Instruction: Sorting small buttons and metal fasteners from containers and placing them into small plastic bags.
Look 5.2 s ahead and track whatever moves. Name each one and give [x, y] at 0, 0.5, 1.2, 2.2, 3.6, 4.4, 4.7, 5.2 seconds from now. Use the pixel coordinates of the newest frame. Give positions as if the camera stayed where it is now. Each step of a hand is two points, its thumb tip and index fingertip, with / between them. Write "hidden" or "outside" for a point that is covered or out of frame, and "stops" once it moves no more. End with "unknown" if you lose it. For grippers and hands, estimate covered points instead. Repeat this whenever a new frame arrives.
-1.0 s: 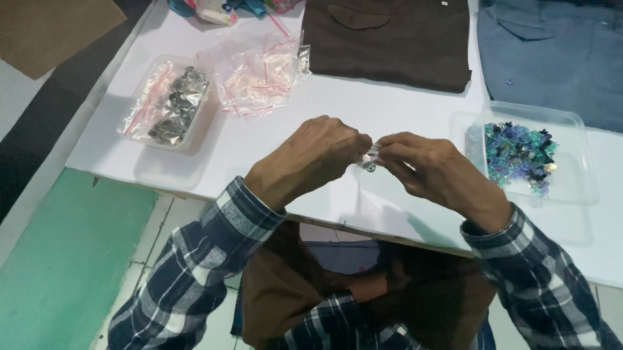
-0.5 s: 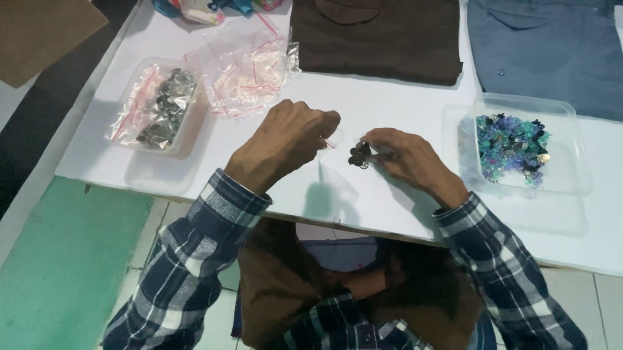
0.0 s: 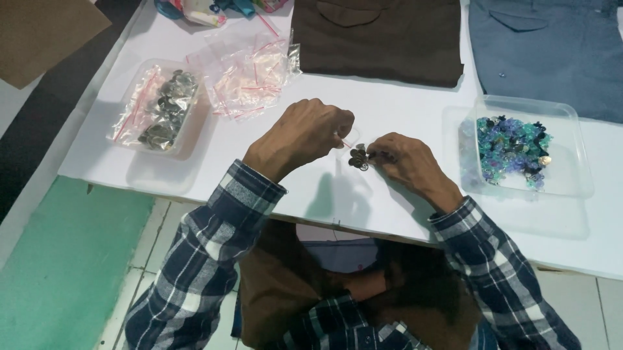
small clear zip bag: [349, 140] [343, 134] [343, 146] [333, 138] [337, 134] [333, 132] [339, 135] [341, 140]
left hand: [336, 144]/[341, 136] [333, 137]/[335, 130] [342, 137]/[345, 127] [326, 136]/[328, 127] [327, 132]/[332, 123] [324, 130]/[326, 123] [332, 133]/[333, 125] [335, 133]/[336, 125]
right hand: [375, 162]/[368, 151] [383, 151]/[381, 139] [365, 128]/[354, 118] [368, 155]/[355, 151] [368, 169]/[364, 160] [377, 159]/[371, 146] [376, 161]/[371, 154] [365, 123]/[360, 111]

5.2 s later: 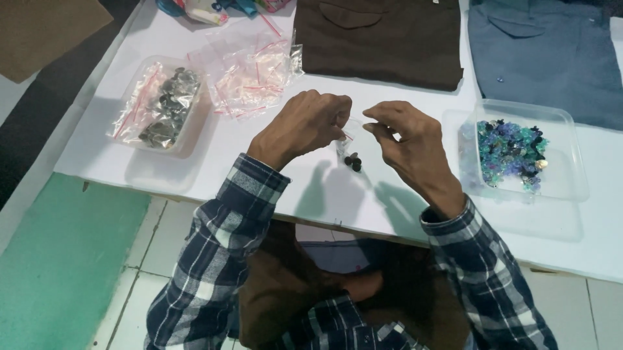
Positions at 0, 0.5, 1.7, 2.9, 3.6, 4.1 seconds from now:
small clear zip bag: [345, 142] [338, 137] [337, 135] [354, 120] [356, 115] [323, 110]
left hand: [339, 135]/[341, 126] [328, 133]/[331, 125] [327, 130]/[330, 122] [359, 118]/[353, 82] [359, 105]/[360, 100] [316, 97]/[318, 100]
right hand: [369, 125]/[365, 114] [363, 162]/[360, 154] [358, 170]/[350, 160] [365, 113]/[363, 107] [363, 99]/[359, 97] [329, 130]/[324, 106]

